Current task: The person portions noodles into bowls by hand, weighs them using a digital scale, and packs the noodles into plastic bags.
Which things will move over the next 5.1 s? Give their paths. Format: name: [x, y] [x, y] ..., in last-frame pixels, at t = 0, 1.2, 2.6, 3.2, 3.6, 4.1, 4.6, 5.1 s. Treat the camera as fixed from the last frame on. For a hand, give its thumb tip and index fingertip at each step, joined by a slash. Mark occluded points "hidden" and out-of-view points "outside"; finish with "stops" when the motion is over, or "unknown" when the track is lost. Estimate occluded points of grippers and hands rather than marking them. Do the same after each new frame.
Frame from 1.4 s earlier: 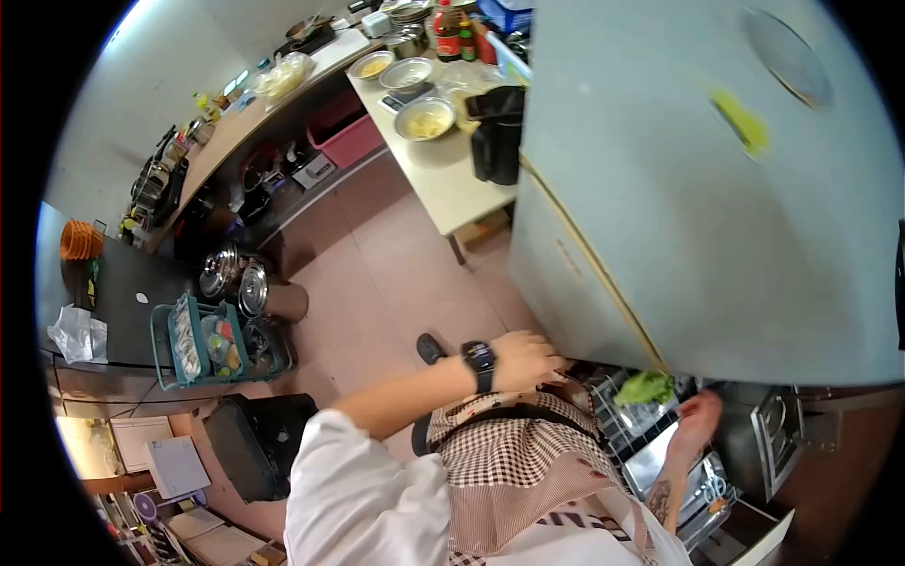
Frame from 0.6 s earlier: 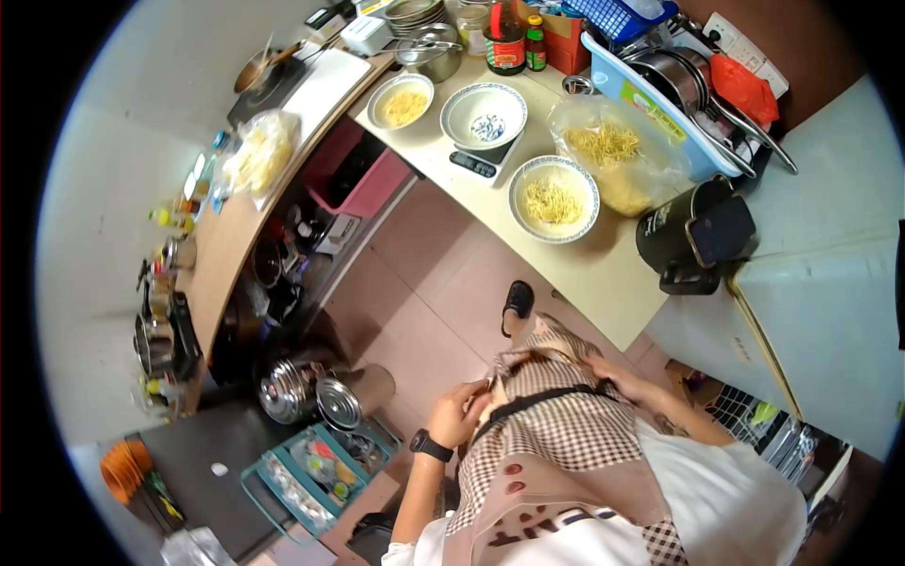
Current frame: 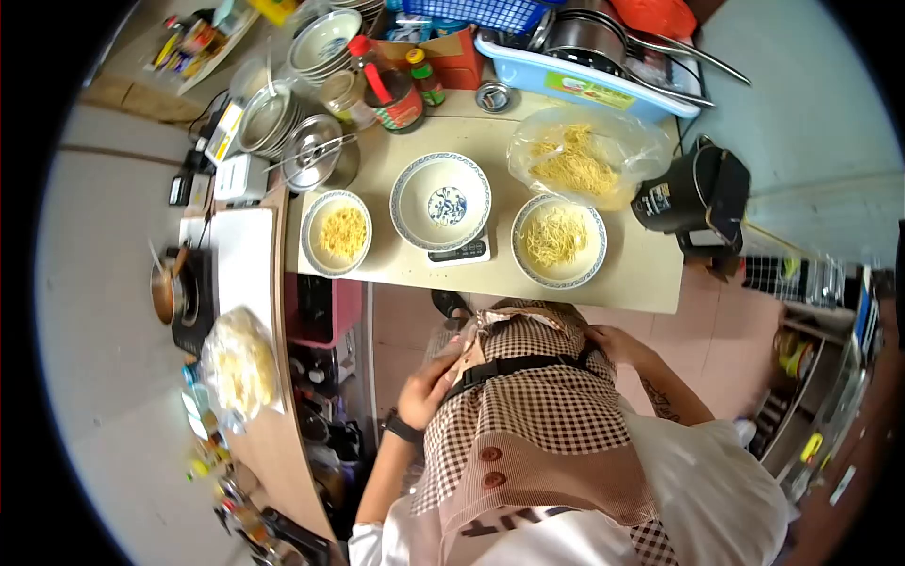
small tuft of noodle strands: hidden hidden hidden [633, 155] [617, 217] hidden hidden hidden
left hand: [453, 375]/[456, 354] [564, 238]/[566, 225] [554, 178]/[555, 155] [550, 148]/[539, 148] [550, 153]/[547, 155] [546, 153]/[538, 156] [554, 151]/[551, 155] [537, 133]/[535, 138]
right hand: [585, 336]/[580, 337] [605, 155]/[603, 148] [578, 172]/[580, 171] [641, 156]/[640, 143] [623, 231]/[622, 212] [589, 155]/[583, 152] [601, 173]/[603, 175] [598, 147]/[604, 140]

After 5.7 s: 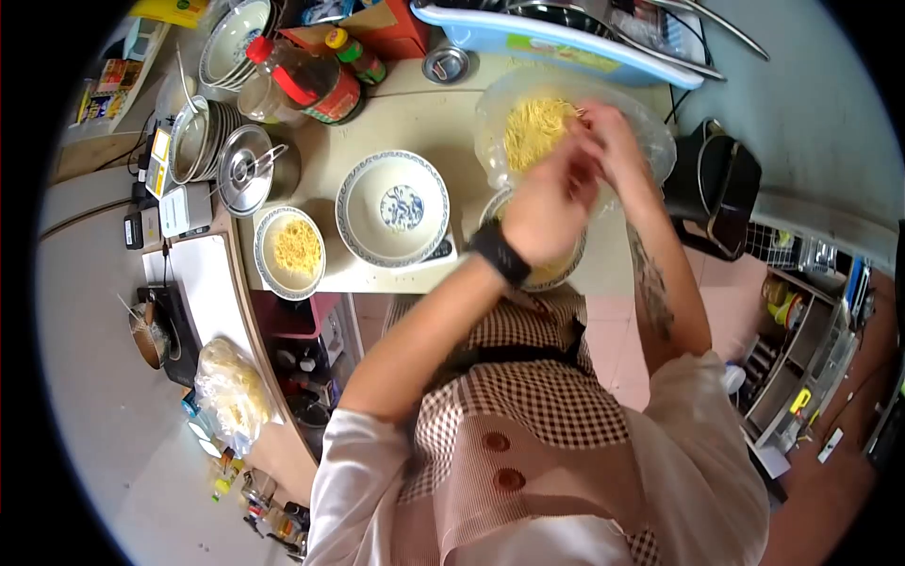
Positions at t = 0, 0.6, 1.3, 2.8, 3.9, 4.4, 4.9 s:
large clear bag of noodles: [563, 127] [561, 144] [567, 149] [622, 147] [556, 132] stops
large clump of yellow noodles: [537, 130] [546, 129] [532, 130] [578, 138] [371, 207] [390, 214] [390, 214]
left hand: [585, 173]/[592, 147] [511, 125]/[506, 87] [494, 89]/[512, 95] [566, 130]/[568, 86] [363, 223]/[350, 194] [310, 286]/[308, 275] [325, 318]/[326, 309]
right hand: [566, 106]/[569, 95] [574, 110]/[580, 97] [559, 144]/[568, 105] [563, 148]/[561, 127] [384, 212]/[376, 203] [448, 213]/[450, 186] [435, 205]/[462, 155]

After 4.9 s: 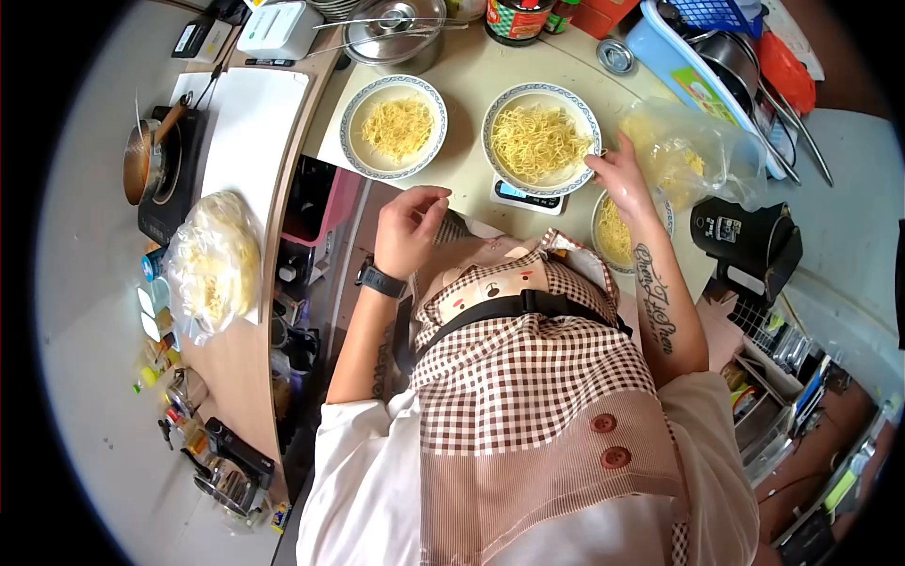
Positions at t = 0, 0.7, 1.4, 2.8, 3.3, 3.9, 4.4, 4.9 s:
left hand: [442, 202]/[445, 194] [440, 209]/[443, 203] [534, 209]/[541, 202] [527, 236]/[522, 232] [465, 237]/[463, 231] [467, 239]/[465, 237] [481, 232]/[478, 229] [603, 150]/[590, 141]
right hand: [590, 156]/[621, 131] [640, 171]/[638, 171] [642, 229]/[646, 221] [615, 121]/[608, 116] [669, 66]/[659, 61] outside outside outside

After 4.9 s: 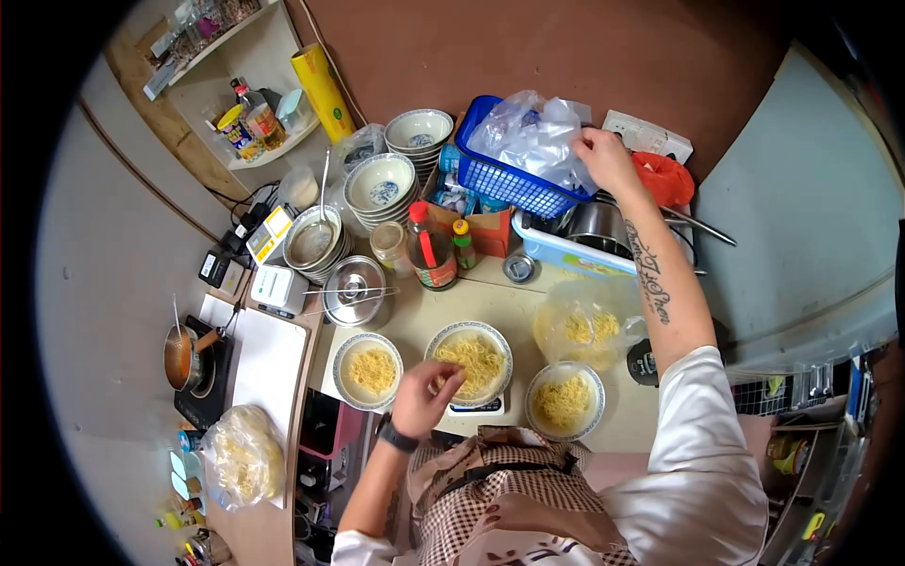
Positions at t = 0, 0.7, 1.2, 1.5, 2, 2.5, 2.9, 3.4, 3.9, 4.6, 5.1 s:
large clump of yellow noodles: [474, 362] [474, 362] [474, 362] [474, 362] [474, 362] [474, 362] [474, 362] [474, 362] [453, 364] [490, 416] [462, 368]
small clear plastic bag: hidden [594, 145] [699, 267] [652, 323] [624, 326] [484, 410] [430, 405] [403, 433] [404, 456] [432, 397] [463, 373]
bunch of clear plastic bags: [532, 139] [555, 134] [560, 153] [543, 134] [544, 153] stops
left hand: [462, 377]/[458, 372] [510, 121]/[506, 129] [545, 130]/[546, 117] [562, 174]/[541, 149] [596, 222]/[587, 224] [469, 394]/[468, 399] [388, 438]/[375, 441] [369, 434]/[369, 430] [359, 465]/[364, 451] [410, 388]/[417, 382] [431, 372]/[428, 367]
right hand: [573, 142]/[576, 143] [612, 151]/[614, 159] [734, 290]/[734, 281] [689, 340]/[686, 330] [642, 356]/[644, 349] [483, 422]/[490, 401] [479, 368]/[477, 368] [443, 454]/[434, 447] [455, 379]/[447, 348] [489, 424]/[462, 400] [483, 385]/[488, 362]

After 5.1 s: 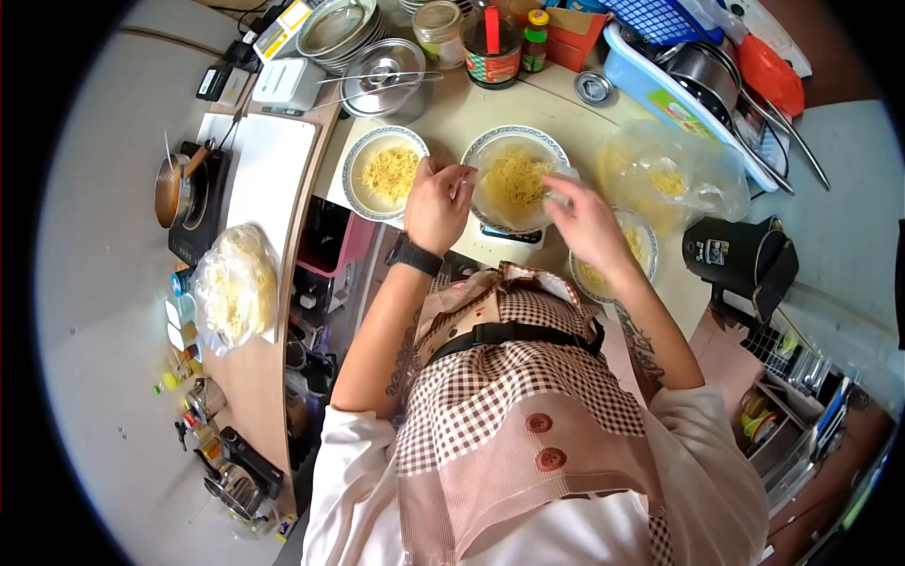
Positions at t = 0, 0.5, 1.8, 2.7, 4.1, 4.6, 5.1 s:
large clump of yellow noodles: [515, 181] [508, 183] [526, 208] [370, 237] hidden hidden hidden
small clear plastic bag: [515, 187] [511, 186] [544, 205] [362, 246] hidden hidden hidden
left hand: [471, 177]/[469, 171] [454, 168]/[439, 174] [525, 186]/[525, 166] [342, 176]/[354, 174] [434, 257]/[440, 241] [482, 224]/[473, 220] [469, 240]/[468, 232]
right hand: [539, 209]/[549, 181] [603, 156]/[594, 163] [549, 185]/[544, 194] [405, 369]/[407, 367] [452, 315]/[450, 316] [523, 312]/[510, 313] [579, 315]/[571, 325]

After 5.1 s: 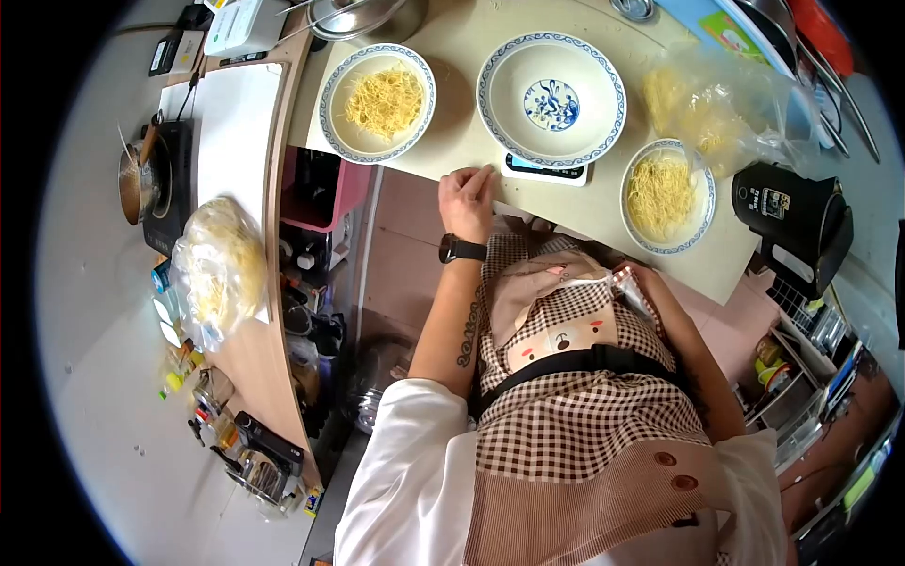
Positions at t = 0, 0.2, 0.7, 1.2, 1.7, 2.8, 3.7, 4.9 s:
portion of yellow noodles: [660, 195] [660, 195] [660, 195] [660, 195] [660, 195] [660, 195] [650, 185] [535, 97]
handful of yellow noodles: hidden hidden hidden hidden [742, 120] [776, 154] [705, 114] hidden
left hand: [491, 178]/[489, 169] [502, 187]/[494, 171] [487, 170]/[488, 167] [370, 117]/[366, 114] [365, 106]/[359, 121] [763, 122]/[785, 100] [563, 217]/[569, 206] [455, 226]/[460, 214]
right hand: [625, 267]/[615, 277] [638, 266]/[629, 277] [645, 267]/[640, 277] [633, 267]/[625, 271] [660, 286]/[655, 274] [796, 173]/[791, 142] [648, 209]/[655, 175] [611, 138]/[613, 112]

